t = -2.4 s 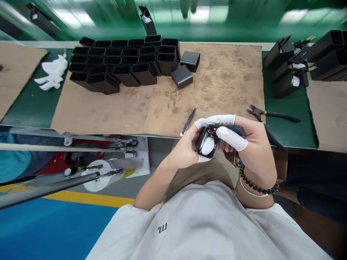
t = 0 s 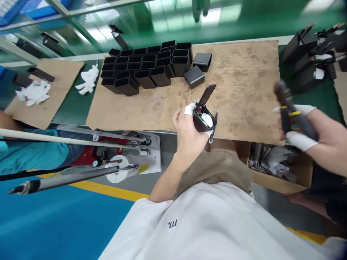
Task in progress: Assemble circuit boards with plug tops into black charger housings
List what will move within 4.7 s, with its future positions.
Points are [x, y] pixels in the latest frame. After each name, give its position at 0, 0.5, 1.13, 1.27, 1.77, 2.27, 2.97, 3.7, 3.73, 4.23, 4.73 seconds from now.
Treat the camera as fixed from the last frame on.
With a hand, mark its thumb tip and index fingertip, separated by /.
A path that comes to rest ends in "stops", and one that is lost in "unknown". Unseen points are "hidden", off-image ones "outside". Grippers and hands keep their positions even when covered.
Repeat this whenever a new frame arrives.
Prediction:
black charger housing: [202, 121] [197, 124] [194, 123] [193, 122] [197, 128] [106, 128] [163, 109] [157, 110] [157, 110] [253, 101] [211, 62]
circuit board with plug top: [205, 118] [203, 121] [199, 120] [198, 119] [202, 127] [267, 44] hidden hidden hidden hidden hidden
black and yellow pliers: [256, 124] [230, 135] [227, 135] [226, 135] [224, 136] [314, 72] hidden [244, 79] [244, 88] [303, 110] [304, 112]
black charger housing: [307, 79] [307, 79] [307, 79] [307, 79] [307, 79] [307, 79] [307, 79] [307, 79] [307, 79] [307, 79] [316, 76]
left hand: [207, 124]/[199, 107] [197, 127]/[195, 109] [192, 126]/[192, 109] [192, 127]/[192, 110] [197, 126]/[201, 117] [120, 125]/[98, 121] [177, 112]/[167, 103] [175, 114]/[162, 104] [175, 114]/[162, 104] [261, 116]/[251, 92] [216, 84]/[217, 58]

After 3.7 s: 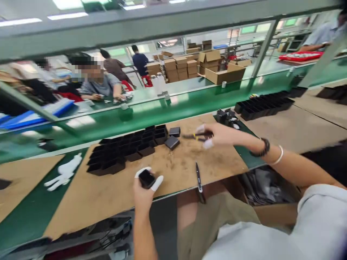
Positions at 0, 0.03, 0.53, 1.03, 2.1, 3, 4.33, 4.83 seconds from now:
black charger housing: [146, 178] [146, 179] [210, 151] [180, 134] [181, 142] stops
black and yellow pliers: [201, 141] [204, 145] [242, 145] [243, 146] [243, 146] [243, 145] [217, 176] [221, 179]
black charger housing: [234, 129] [234, 129] [234, 129] [236, 127] [199, 163] [190, 157] [189, 170] [196, 178]
circuit board with plug top: [236, 126] [236, 126] [236, 126] [237, 125] [199, 162] [189, 157] hidden hidden
left hand: [163, 176]/[150, 171] [163, 176]/[149, 171] [222, 157]/[209, 144] [188, 144]/[183, 131] [209, 169]/[201, 152] [197, 160]/[191, 147] [206, 184]/[192, 156] [196, 182]/[198, 171]

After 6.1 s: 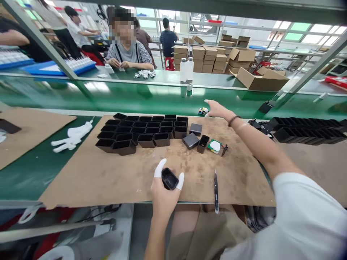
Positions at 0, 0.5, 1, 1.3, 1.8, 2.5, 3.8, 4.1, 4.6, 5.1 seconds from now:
black charger housing: [170, 178] [170, 178] [169, 179] [174, 178] [205, 192] [229, 216] [218, 199] [216, 196] [225, 232] [212, 189]
circuit board with plug top: [204, 111] [215, 118] [241, 155] [242, 156] [251, 193] [253, 227] [239, 220] [217, 196] [226, 224] [214, 183]
left hand: [179, 173]/[165, 160] [179, 173]/[166, 161] [183, 177]/[166, 159] [185, 184]/[173, 163] [224, 209]/[204, 175] [246, 230]/[239, 193] unknown
right hand: [205, 117]/[205, 107] [219, 124]/[209, 122] [243, 161]/[245, 154] [247, 163]/[240, 156] [263, 215]/[244, 176] [247, 245]/[249, 209] [234, 234]/[237, 211] [238, 228]/[230, 175] [240, 205]/[229, 198] [222, 191]/[214, 186]

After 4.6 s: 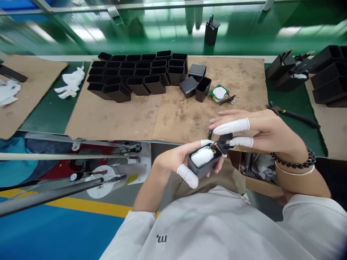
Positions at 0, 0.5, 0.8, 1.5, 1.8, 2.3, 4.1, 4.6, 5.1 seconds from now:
black charger housing: [203, 162] [202, 130] [198, 126] [257, 121] [267, 125] [249, 136] [230, 22] [247, 20] [244, 17]
circuit board with plug top: [204, 156] [204, 124] [198, 122] [258, 121] [267, 124] hidden [242, 35] [243, 25] [244, 14]
circuit board with plug top: [300, 75] [300, 75] [300, 75] [300, 75] [300, 75] [300, 75] hidden hidden [309, 76]
left hand: [195, 196]/[223, 154] [210, 136]/[200, 118] [205, 134]/[197, 116] [192, 130]/[186, 116] [200, 132]/[194, 115] [257, 150]/[239, 117] [205, 129]/[205, 120] [201, 126]/[202, 124] [203, 127]/[203, 125]
right hand: [226, 144]/[212, 134] [211, 132]/[203, 127] [197, 135]/[194, 125] [251, 132]/[252, 124] [254, 134]/[257, 130] [245, 133]/[229, 134] [227, 75]/[223, 57] [238, 35]/[250, 12] [285, 88]/[308, 75]

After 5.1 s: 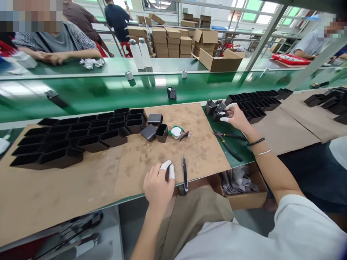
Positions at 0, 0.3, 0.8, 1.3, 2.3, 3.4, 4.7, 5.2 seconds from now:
black and yellow pliers: [223, 137] [223, 137] [223, 137] [221, 137] [184, 184] [193, 201] [184, 179] [191, 197]
black charger housing: [219, 115] [215, 129] [169, 175] [160, 183] [157, 180] [170, 183] [161, 171] [169, 191]
circuit board with plug top: [224, 113] [222, 130] [173, 174] [166, 179] [171, 172] [181, 175] [168, 167] [174, 190]
left hand: [168, 165]/[169, 163] [183, 168]/[175, 155] [190, 179]/[173, 158] [183, 186]/[174, 165] [178, 180]/[160, 157] [173, 182]/[175, 170] [159, 175]/[165, 158] [149, 191]/[153, 185]
right hand: [217, 120]/[225, 111] [214, 131]/[220, 125] [229, 157]/[227, 129] [230, 143]/[223, 137] [199, 197]/[184, 185] [202, 209]/[186, 195] [200, 187]/[186, 174] [212, 197]/[196, 196]

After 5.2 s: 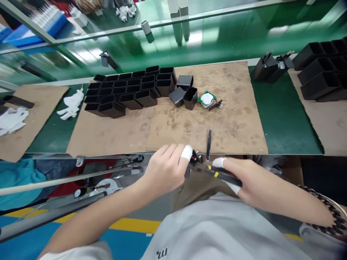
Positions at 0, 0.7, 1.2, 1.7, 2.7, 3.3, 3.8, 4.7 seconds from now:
black and yellow pliers: [214, 171] [286, 124] [312, 109] [320, 112] [222, 139] [236, 134] [224, 151] [224, 179]
black charger housing: [191, 158] [167, 130] [160, 130] stops
circuit board with plug top: [196, 158] [232, 104] stops
black charger housing with board and plug top: [278, 70] [278, 70] [266, 70] [242, 110] [194, 150] [193, 136] [193, 137] [202, 167]
left hand: [173, 152]/[177, 148] [179, 130]/[168, 106] [260, 85]/[268, 52] [238, 118]/[247, 96] [197, 170]/[205, 138] [198, 147]/[197, 122] [190, 140]/[196, 120] [186, 165]/[195, 163]
right hand: [237, 178]/[219, 171] [288, 140]/[274, 130] [293, 120]/[300, 103] [286, 121]/[302, 109] [204, 158]/[208, 135] [219, 142]/[213, 128] [228, 154]/[215, 145] [242, 190]/[231, 190]

